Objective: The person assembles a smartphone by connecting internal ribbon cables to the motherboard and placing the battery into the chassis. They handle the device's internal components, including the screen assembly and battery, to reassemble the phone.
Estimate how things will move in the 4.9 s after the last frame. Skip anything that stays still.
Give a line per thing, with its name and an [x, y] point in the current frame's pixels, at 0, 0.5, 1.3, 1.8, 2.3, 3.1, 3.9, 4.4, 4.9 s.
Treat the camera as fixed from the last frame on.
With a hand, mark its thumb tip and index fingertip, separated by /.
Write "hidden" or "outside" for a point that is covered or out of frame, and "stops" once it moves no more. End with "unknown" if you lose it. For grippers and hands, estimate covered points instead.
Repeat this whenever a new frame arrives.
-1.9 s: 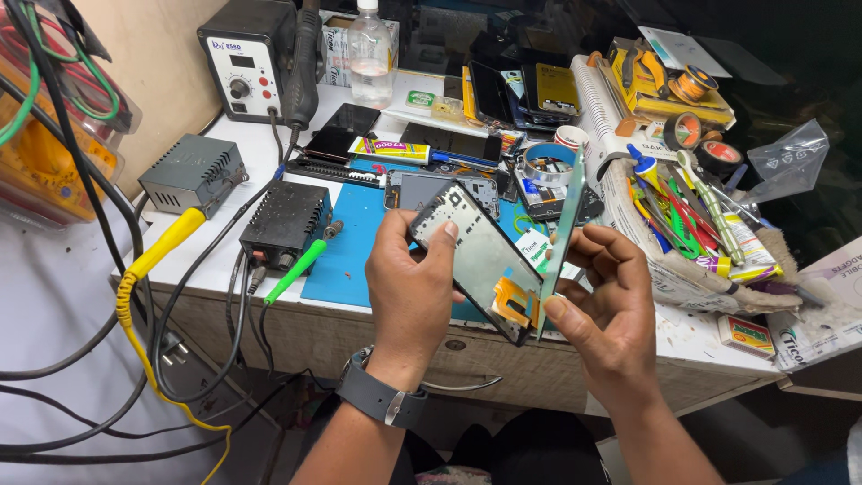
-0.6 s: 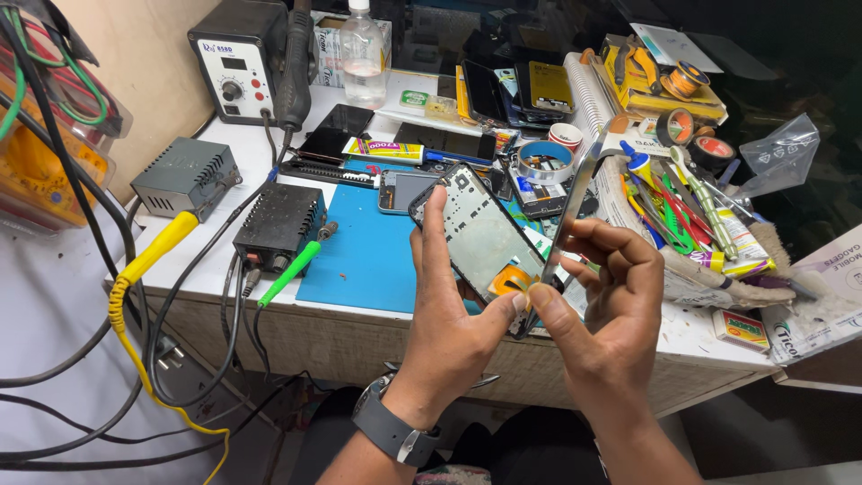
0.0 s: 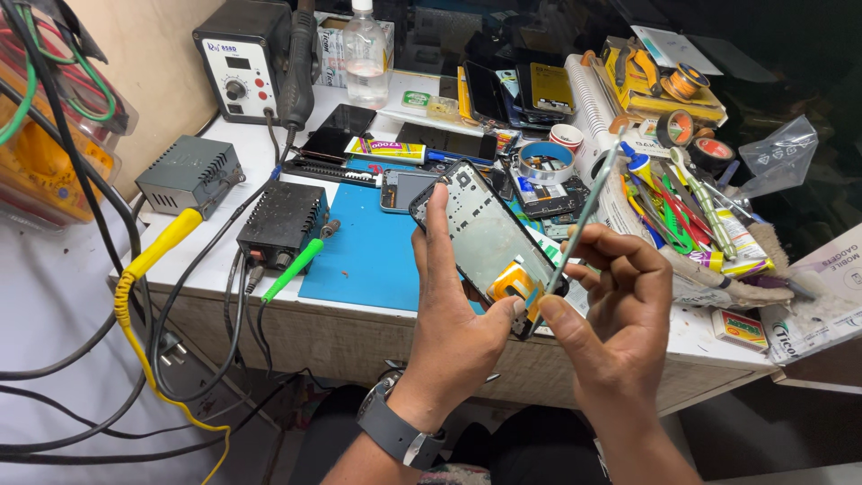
replacement phone screen with green backing: [576, 234] [588, 229] [600, 232] [589, 236] [581, 238] [564, 239] [554, 243] stops
left hand: [515, 303]/[433, 187] [500, 300]/[439, 189] [522, 318]/[433, 194] [500, 309]/[431, 197] [502, 309]/[433, 196] [487, 307]/[433, 184] [483, 312]/[444, 192] [481, 317]/[445, 194] [474, 323]/[446, 196]
right hand: [549, 302]/[610, 236] [560, 304]/[616, 237] [578, 292]/[608, 242] [571, 292]/[597, 248] [565, 296]/[591, 252] [555, 292]/[578, 247] [548, 297]/[572, 251] [545, 299]/[570, 251] [542, 302]/[570, 253]

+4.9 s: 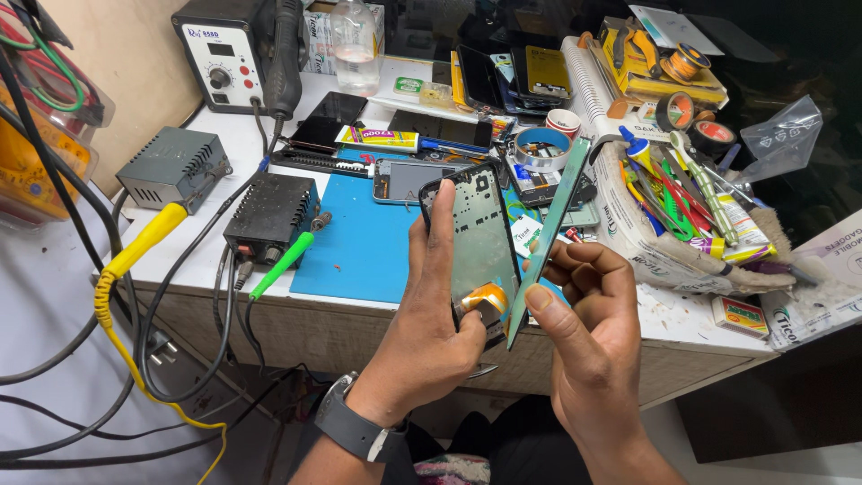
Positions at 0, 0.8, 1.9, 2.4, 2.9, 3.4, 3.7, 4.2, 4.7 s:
black smartphone chassis: [474, 252] [466, 247] [465, 261] [469, 255] [472, 257] [473, 259] [460, 260] [456, 195] [455, 197]
replacement phone screen with green backing: [548, 240] [533, 241] [473, 252] [472, 252] [473, 254] [475, 257] [461, 259] [456, 194] [456, 195]
left hand: [470, 320]/[439, 188] [482, 311]/[424, 186] [505, 299]/[432, 198] [505, 298]/[406, 199] [502, 303]/[410, 203] [500, 308]/[414, 215] [444, 258]/[399, 191] [438, 183]/[406, 110] [445, 201]/[406, 141]
right hand: [539, 297]/[569, 245] [511, 315]/[565, 257] [464, 322]/[504, 254] [463, 319]/[500, 258] [469, 317]/[501, 258] [467, 317]/[496, 263] [473, 311]/[485, 263] [484, 273]/[477, 229] [484, 260]/[483, 218]

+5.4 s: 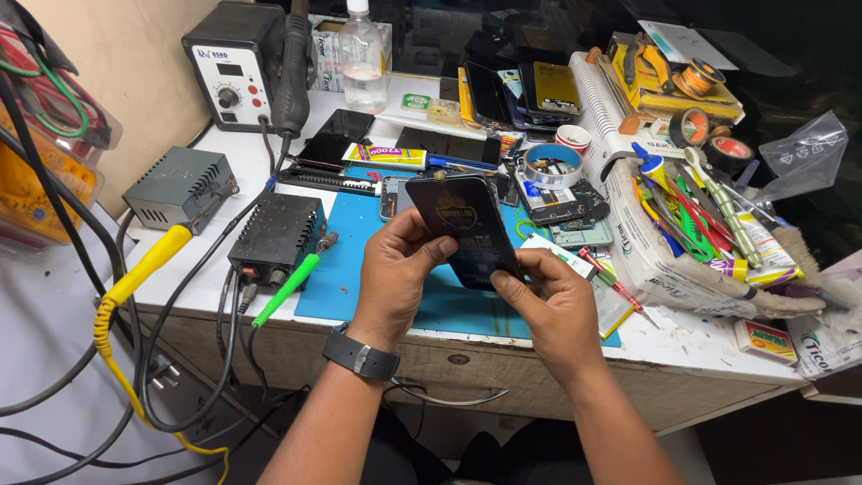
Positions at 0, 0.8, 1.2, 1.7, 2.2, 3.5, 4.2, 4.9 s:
black smartphone chassis: [466, 232] [475, 240] [484, 243] [488, 245] [467, 237] [432, 219] [423, 209] [486, 259]
replacement phone screen with green backing: [466, 232] [475, 243] [484, 246] [488, 248] [467, 240] hidden hidden hidden
left hand: [455, 240]/[451, 225] [462, 251]/[463, 229] [465, 252]/[466, 234] [468, 255]/[470, 234] [453, 245]/[454, 231] [443, 227]/[456, 202] [413, 214]/[410, 191] [399, 208]/[457, 210]
right hand: [498, 278]/[498, 259] [497, 239]/[512, 217] [507, 237]/[519, 221] [516, 228]/[526, 218] [502, 258]/[551, 186] [459, 269]/[460, 248] [494, 239]/[500, 209] [548, 230]/[548, 211]

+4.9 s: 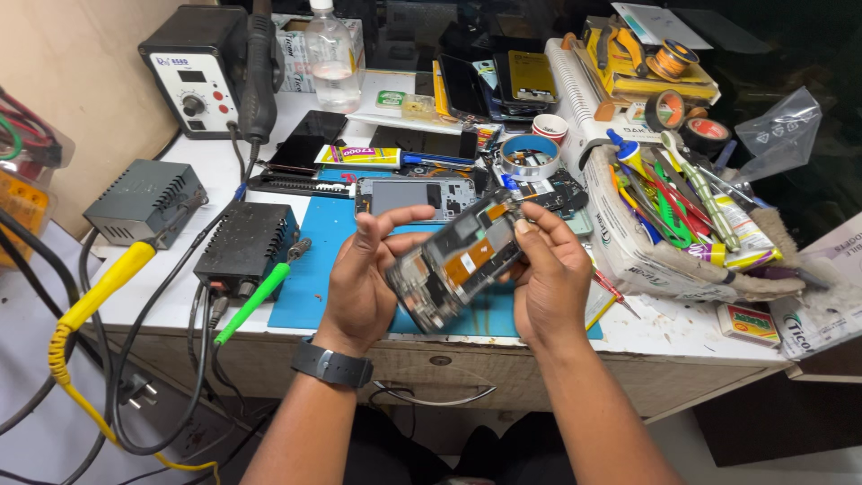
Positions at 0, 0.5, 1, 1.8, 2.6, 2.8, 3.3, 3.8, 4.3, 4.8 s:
black smartphone chassis: [462, 260] [462, 302] [459, 298] [456, 296] [453, 291] [453, 290] [450, 290] [451, 290] [477, 323] [488, 335]
left hand: [361, 215]/[427, 212] [455, 270]/[462, 266] [454, 271]/[465, 260] [454, 271]/[465, 258] [446, 266]/[454, 257] [445, 263]/[453, 256] [444, 266]/[452, 256] [439, 264]/[444, 260] [461, 308]/[469, 288] [472, 330]/[481, 301]
right hand: [523, 227]/[523, 207] [495, 237]/[493, 209] [465, 254]/[470, 229] [466, 252]/[469, 230] [466, 253]/[450, 224] [475, 259]/[446, 223] [474, 253]/[437, 221] [466, 256]/[438, 224] [487, 282]/[487, 225] [493, 295]/[502, 251]

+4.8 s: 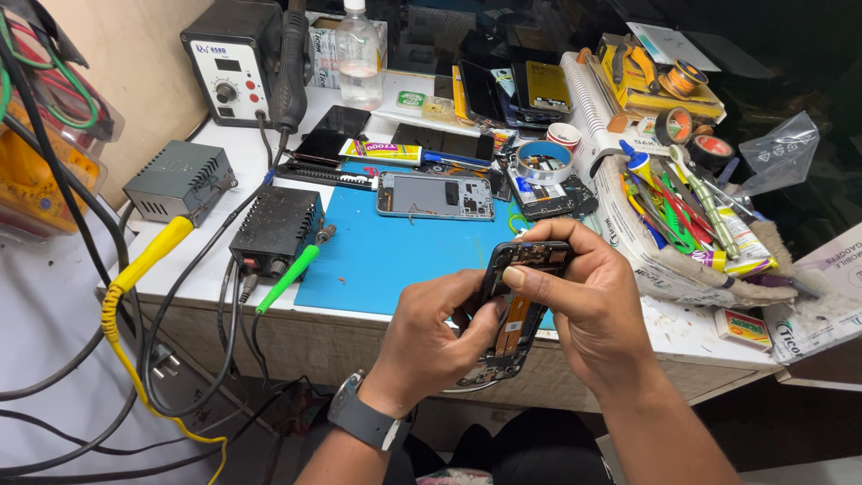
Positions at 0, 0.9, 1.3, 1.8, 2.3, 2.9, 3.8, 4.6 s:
black smartphone chassis: [513, 311] [520, 324] [524, 334] [529, 332] [531, 336] [540, 340] [540, 353] [543, 347]
left hand: [498, 306]/[507, 281] [502, 332]/[515, 299] [506, 343]/[518, 312] [507, 344]/[523, 310] [515, 347]/[526, 319] [520, 352]/[531, 323] [523, 350]/[528, 322] [533, 355]/[539, 326]
right hand: [520, 275]/[528, 237] [544, 300]/[543, 260] [539, 318]/[547, 275] [560, 314]/[555, 277] [551, 320]/[554, 283] [555, 325]/[563, 281] [538, 346]/[562, 305] [548, 334]/[558, 307]

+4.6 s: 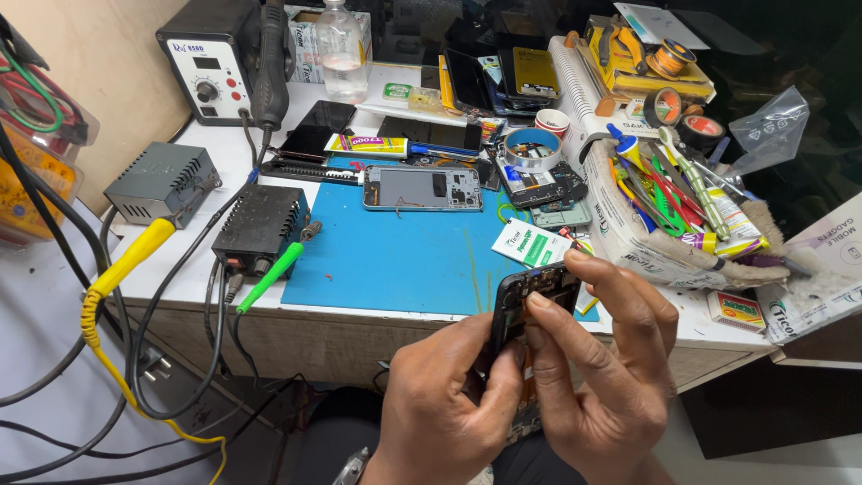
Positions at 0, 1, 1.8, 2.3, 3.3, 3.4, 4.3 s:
black smartphone chassis: [523, 339] [522, 338] [528, 338] [503, 365] [509, 346] [508, 352] [499, 367]
left hand: [514, 348]/[519, 319] [520, 350]/[520, 325] [531, 365]/[516, 332] [492, 341]/[488, 350] [440, 369]/[440, 338] [439, 369]/[430, 327] [417, 365]/[399, 309]
right hand: [528, 326]/[535, 299] [545, 348]/[531, 300] [553, 354]/[540, 307] [571, 338]/[573, 271] [582, 352]/[569, 336] [581, 359]/[568, 337] [564, 397]/[566, 368]

